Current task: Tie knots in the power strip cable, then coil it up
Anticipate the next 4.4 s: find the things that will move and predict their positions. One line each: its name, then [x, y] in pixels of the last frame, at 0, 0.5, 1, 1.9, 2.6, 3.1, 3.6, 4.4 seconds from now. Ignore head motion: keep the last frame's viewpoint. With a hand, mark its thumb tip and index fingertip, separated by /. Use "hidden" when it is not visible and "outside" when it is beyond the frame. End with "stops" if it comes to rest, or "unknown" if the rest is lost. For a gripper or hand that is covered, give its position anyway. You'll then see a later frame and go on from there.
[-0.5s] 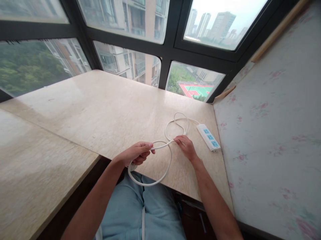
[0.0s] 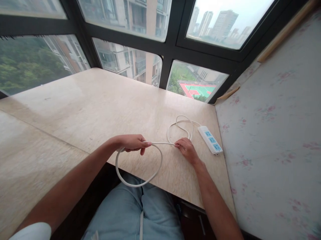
white power strip with cable: [167, 143] [172, 134] [173, 131] [162, 125] [131, 125] [127, 121] [127, 122] [131, 117]
left hand: [151, 147]/[143, 147] [151, 120]/[141, 130] [143, 118]/[137, 129] [110, 107]/[112, 127] [11, 97]/[30, 118] outside outside [9, 92]/[33, 116]
right hand: [175, 145]/[174, 145] [180, 143]/[179, 144] [182, 139]/[182, 142] [168, 145]/[173, 135] [178, 122]/[177, 123] unknown

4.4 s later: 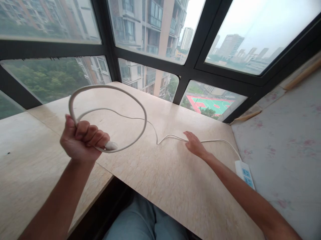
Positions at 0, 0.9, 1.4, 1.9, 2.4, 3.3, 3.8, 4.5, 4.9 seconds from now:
white power strip with cable: [156, 139] [157, 142] [171, 171] [185, 200] [183, 195] [191, 193] [192, 181] [185, 188] [189, 170]
left hand: [63, 115]/[77, 137] [78, 153]/[85, 176] [105, 149]/[102, 173] [165, 156]/[146, 175] [191, 168]/[175, 177] [176, 150]/[181, 159] [176, 158]/[183, 158] [138, 157]/[142, 158] [135, 170]/[136, 160]
right hand: [187, 143]/[183, 134] [195, 141]/[191, 136] [200, 163]/[196, 162] [188, 190]/[188, 194] [187, 189]/[179, 181] [199, 189]/[197, 170] [175, 187]/[178, 164] [219, 158]/[215, 156] [264, 145]/[259, 135]

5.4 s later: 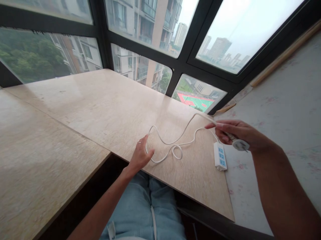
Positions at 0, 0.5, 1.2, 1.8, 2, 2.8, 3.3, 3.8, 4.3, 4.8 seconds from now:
white power strip with cable: [178, 142] [172, 146] [167, 143] [170, 142] [169, 141] [168, 133] [170, 132] [171, 133] [174, 133] [178, 131]
left hand: [152, 148]/[148, 134] [155, 141]/[158, 133] [149, 142]/[153, 134] [156, 140]/[153, 132] [160, 136]/[154, 131] [154, 119]/[156, 118] [157, 116]/[162, 116] [165, 114]/[169, 116] [177, 115]/[174, 117] [175, 118]/[174, 113]
right hand: [216, 125]/[206, 127] [180, 151]/[173, 143] [182, 132]/[178, 136] [198, 124]/[197, 123] [183, 130]/[182, 127] [171, 128]/[171, 124] [169, 130]/[169, 126] [169, 130]/[168, 133] [178, 122]/[169, 122] [188, 114]/[185, 123]

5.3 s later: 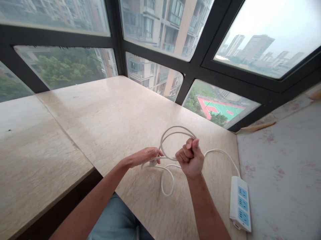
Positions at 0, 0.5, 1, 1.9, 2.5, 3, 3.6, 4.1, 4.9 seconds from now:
white power strip with cable: [173, 157] [170, 150] [169, 147] [173, 160] [161, 157] [133, 167] [132, 171] [146, 167] [157, 176]
left hand: [161, 151]/[163, 159] [156, 132]/[158, 138] [156, 132]/[151, 137] [162, 151]/[159, 157] [144, 149]/[141, 154] [130, 147]/[132, 148] [132, 169]/[138, 171] [146, 180]/[149, 184] [159, 207]/[159, 216]
right hand: [196, 139]/[188, 149] [184, 138]/[178, 147] [167, 148]/[166, 143] [184, 140]/[183, 135] [177, 147]/[169, 142] [164, 177]/[163, 178] [168, 161]/[169, 161] [177, 155]/[171, 146] [154, 170]/[153, 160]

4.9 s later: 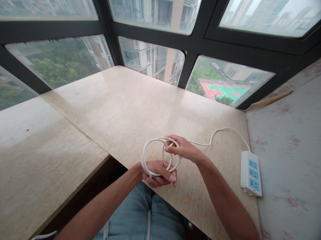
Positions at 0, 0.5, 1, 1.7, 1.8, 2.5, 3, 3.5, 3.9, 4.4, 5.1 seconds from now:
white power strip with cable: [168, 155] [171, 151] [172, 142] [167, 140] [165, 141] [166, 157] [164, 157] [165, 153] [164, 144] [154, 147] [163, 146]
left hand: [174, 180]/[174, 186] [170, 155]/[180, 168] [161, 146]/[160, 144] [135, 138]/[140, 135] [129, 138]/[135, 133] [139, 137]/[143, 148] [141, 136]/[142, 148] [137, 129]/[143, 137] [132, 127]/[136, 129] [122, 127]/[125, 127] [136, 132]/[140, 137]
right hand: [164, 150]/[162, 142] [171, 141]/[170, 139] [178, 131]/[180, 129] [180, 140]/[177, 134] [184, 139]/[180, 134] [190, 150]/[189, 151] [205, 154]/[202, 154] [198, 152]/[198, 153] [168, 152]/[161, 145] [167, 156]/[160, 165] [175, 150]/[168, 140]

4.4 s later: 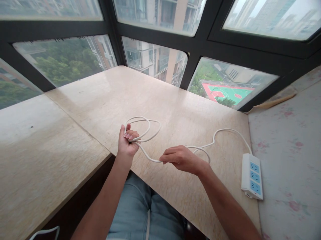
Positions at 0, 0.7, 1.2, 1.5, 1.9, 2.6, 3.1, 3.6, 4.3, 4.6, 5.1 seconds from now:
white power strip with cable: [155, 147] [165, 146] [171, 148] [174, 149] [175, 152] [174, 151] [174, 146] [175, 143] [174, 146] [172, 153] [170, 151]
left hand: [124, 126]/[127, 127] [138, 132]/[142, 137] [150, 140]/[158, 142] [155, 140]/[161, 142] [161, 125]/[166, 133] [151, 124]/[147, 136] [143, 127]/[146, 131] [145, 129]/[151, 123] [150, 140]/[156, 141] [159, 139]/[160, 134] [157, 129]/[155, 137]
right hand: [168, 156]/[161, 165] [177, 150]/[169, 141] [174, 136]/[174, 131] [180, 134]/[178, 130] [178, 134]/[174, 133] [178, 140]/[179, 142] [181, 131]/[179, 135] [183, 132]/[176, 133] [182, 129]/[176, 133] [175, 137]/[169, 143] [169, 143]/[168, 138]

